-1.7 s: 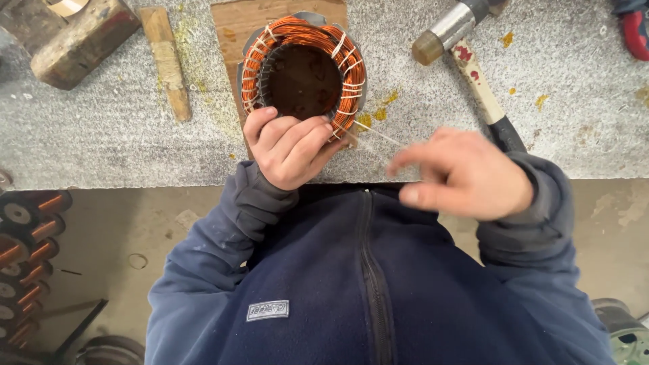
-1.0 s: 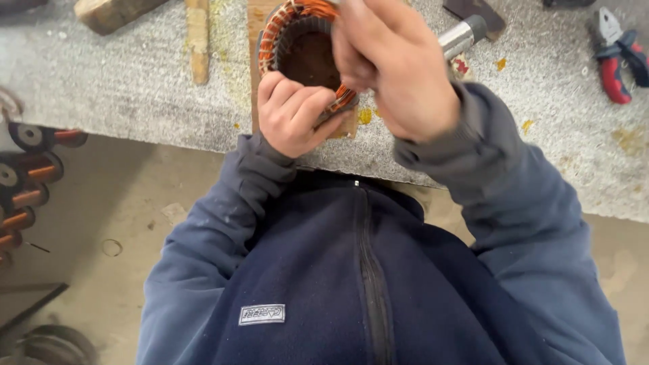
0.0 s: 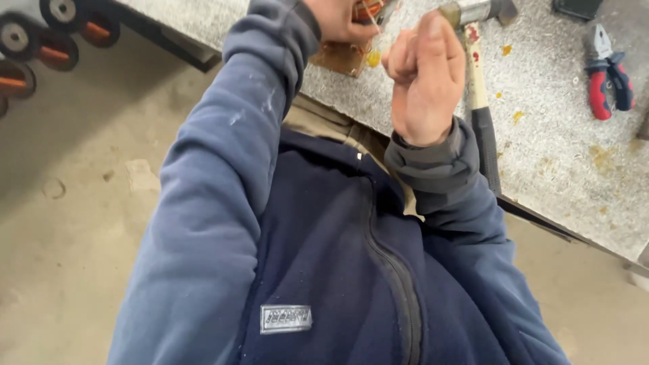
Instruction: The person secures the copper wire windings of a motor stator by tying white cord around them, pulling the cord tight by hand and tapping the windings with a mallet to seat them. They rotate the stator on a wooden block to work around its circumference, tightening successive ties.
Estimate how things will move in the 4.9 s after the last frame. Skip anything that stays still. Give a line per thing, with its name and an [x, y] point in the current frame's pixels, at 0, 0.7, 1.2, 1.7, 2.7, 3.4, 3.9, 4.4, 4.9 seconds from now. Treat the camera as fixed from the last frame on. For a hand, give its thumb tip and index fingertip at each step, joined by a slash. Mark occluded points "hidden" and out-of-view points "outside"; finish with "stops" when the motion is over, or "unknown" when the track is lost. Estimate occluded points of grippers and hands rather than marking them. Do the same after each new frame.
motor stator with copper windings: [367, 10] outside outside outside outside outside outside outside outside
white cord: [373, 20] [389, 20] outside outside outside outside outside outside outside
mallet with white and black handle: [477, 76] [477, 76] [477, 76] [477, 76] [477, 76] [477, 76] [460, 79] [415, 91] [398, 67]
left hand: [377, 35]/[361, 6] [385, 24]/outside [367, 11]/outside outside outside outside outside outside outside
right hand: [434, 24]/[419, 66] [469, 26]/[442, 59] outside/[464, 24] outside/[471, 10] outside outside [462, 61]/[478, 51] [408, 77]/[430, 72] [398, 62]/[426, 36]

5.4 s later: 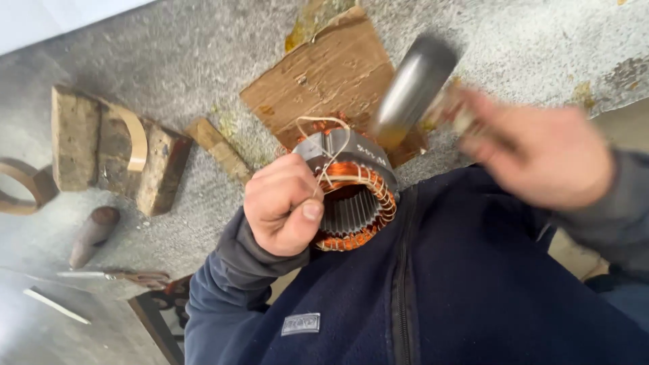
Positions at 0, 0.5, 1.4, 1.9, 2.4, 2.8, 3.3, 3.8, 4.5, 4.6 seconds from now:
motor stator with copper windings: [348, 190] [343, 194] [337, 182] [338, 183] [342, 189] [337, 189] [323, 219] [309, 247] stops
white cord: [335, 147] [329, 161] [327, 154] [315, 163] [308, 158] [296, 161] [316, 157] [332, 152] [338, 148] [337, 145]
mallet with white and black handle: [446, 106] [395, 134] [415, 108] [421, 129] [435, 156] [469, 145] [467, 240] [384, 245] [373, 258] [370, 219]
left hand: [321, 195]/[309, 206] [317, 197]/[307, 207] [306, 200]/[300, 210] [300, 202]/[295, 213] [291, 206]/[289, 215] [278, 204]/[279, 213] [297, 206]/[290, 211] [317, 167]/[302, 175] [312, 182]/[303, 185] [313, 185]/[306, 186]
right hand: [462, 153]/[453, 92] [443, 145]/[422, 86] [449, 150]/[425, 92] [454, 166]/[432, 106] [462, 177]/[469, 118] [458, 184]/[471, 135] [470, 213]/[476, 187] [411, 246]/[417, 214] [399, 235]/[413, 206] [397, 218]/[413, 191]

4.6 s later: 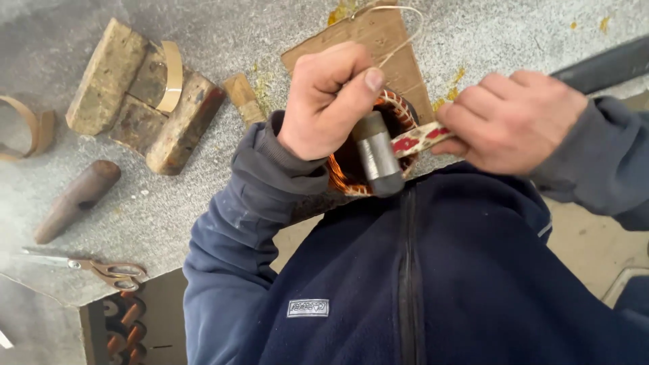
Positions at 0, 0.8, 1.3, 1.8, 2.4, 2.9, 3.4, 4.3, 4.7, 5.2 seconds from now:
motor stator with copper windings: [371, 140] [379, 124] [381, 123] [383, 123] [392, 111] [375, 116] [403, 138] [397, 158] [386, 135] [402, 69]
white cord: [408, 35] [365, 16] [361, 22] [360, 25] [362, 30] [351, 66] [393, 86] [487, 130] [509, 107] [492, 125]
mallet with white and black handle: [418, 140] [423, 120] [423, 142] [425, 135] [521, 35] [543, 25] stops
brown cardboard sheet: [370, 56] [370, 56] [370, 56] [370, 56] [370, 56] [370, 56] [370, 56] [370, 56] [387, 57] [421, 28]
left hand: [379, 79]/[362, 100] [341, 55]/[340, 85] [337, 63]/[337, 91] [337, 69]/[335, 97] [360, 40]/[345, 74] [348, 35]/[348, 37] unknown
right hand: [434, 160]/[450, 128] [442, 132]/[463, 105] [446, 136]/[447, 95] [441, 119]/[446, 76] [526, 56]/[548, 37] [410, 81]/[395, 31] [460, 143]/[421, 81] [526, 82]/[529, 100] [615, 52]/[611, 75] [582, 140]/[564, 143]

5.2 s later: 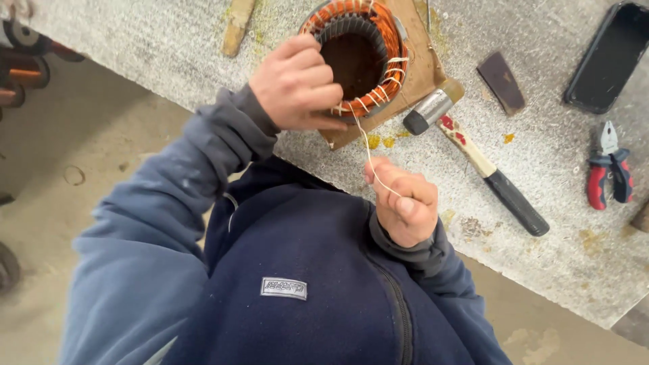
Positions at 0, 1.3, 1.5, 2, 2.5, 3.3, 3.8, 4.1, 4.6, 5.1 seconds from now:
motor stator with copper windings: [352, 59] [348, 52] [346, 51] [346, 47] [348, 51] [351, 49] [349, 49] [344, 49] [357, 65] [354, 60]
white cord: [367, 152] [385, 175] [359, 106] [356, 98] [390, 85] [406, 130] [370, 101] [367, 49] [357, 141] [359, 159]
brown cardboard sheet: [401, 71] [378, 29] stops
left hand: [340, 123]/[331, 94] [342, 112]/[343, 97] [341, 111]/[345, 93] [343, 105]/[345, 91] [345, 112]/[345, 97] [350, 117]/[348, 95] [366, 116]/[347, 98] [366, 111]/[350, 89] [367, 118]/[345, 86] [362, 118]/[343, 84]
right hand: [400, 205]/[397, 212] [426, 182]/[430, 171] [366, 113]/[373, 89] [368, 96]/[356, 83] [402, 145]/[417, 131] [452, 173]/[433, 185] [406, 87]/[388, 106] [390, 43]/[377, 86] [401, 158]/[386, 175] [393, 204]/[382, 210]

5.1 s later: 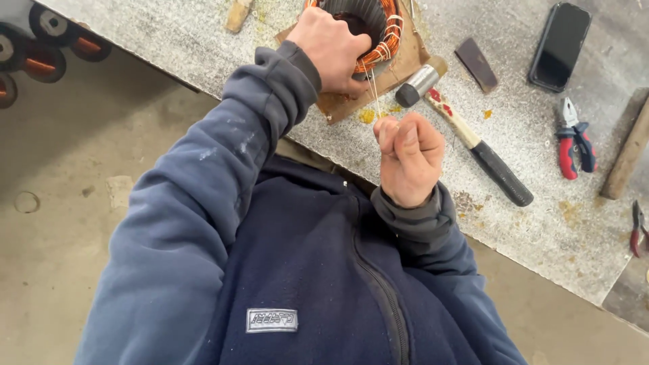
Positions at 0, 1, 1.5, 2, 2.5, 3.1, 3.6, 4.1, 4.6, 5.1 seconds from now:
motor stator with copper windings: [357, 30] [366, 45] [370, 53] [375, 51] [368, 27] [366, 25] [383, 9] [365, 33] [368, 35] [363, 12]
white cord: [374, 96] [374, 107] [383, 87] [378, 107] [382, 123] [379, 132] [380, 124] stops
left hand: [364, 86]/[347, 54] [355, 90]/[334, 60] [355, 91]/[335, 64] [354, 92]/[360, 57] [360, 79]/[348, 47] [353, 75]/[357, 53] [362, 32]/[379, 4] [370, 9]/outside [369, 73]/[432, 30] [357, 84]/[360, 54]
right hand: [412, 128]/[397, 147] [394, 168]/[379, 177] [449, 161]/[423, 171] [367, 166]/[370, 170] [374, 166]/[375, 173] [373, 170]/[373, 175] [380, 164]/[375, 172] [381, 165]/[379, 175] [379, 160]/[379, 172] [379, 158]/[380, 170]

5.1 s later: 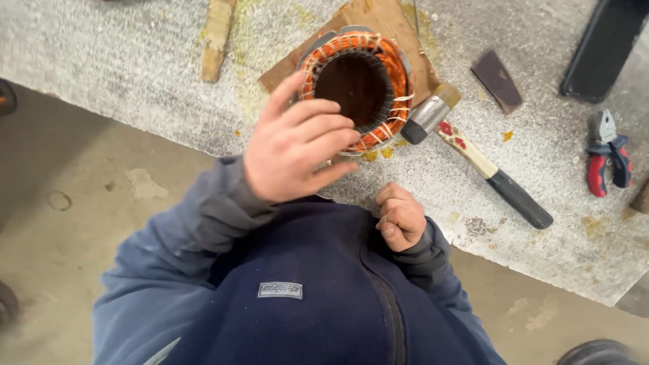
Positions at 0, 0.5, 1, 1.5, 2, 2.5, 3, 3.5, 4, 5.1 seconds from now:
motor stator with copper windings: [354, 89] [352, 85] [351, 84] [353, 83] [359, 84] [363, 85] [358, 82] [364, 96] [361, 96] [366, 109]
white cord: [383, 170] [388, 170] [396, 186] [365, 131] [390, 178] [432, 174] [406, 108] [402, 155] [405, 190] [384, 195]
left hand: [352, 164]/[354, 136] [358, 148]/[358, 134] [354, 151]/[358, 136] [358, 149]/[358, 135] [360, 149]/[361, 137] [362, 148]/[362, 137] [358, 145]/[359, 136] [363, 147]/[366, 132] [383, 138]/[346, 122] [366, 132]/[346, 120]
right hand: [383, 223]/[384, 225] [388, 227]/[382, 225] [536, 217]/[514, 197] [379, 144]/[373, 127] [400, 234]/[409, 220] [466, 243]/[456, 240] [422, 105]/[394, 140] [426, 170]/[395, 188] [437, 171]/[410, 184] [442, 217]/[412, 218]

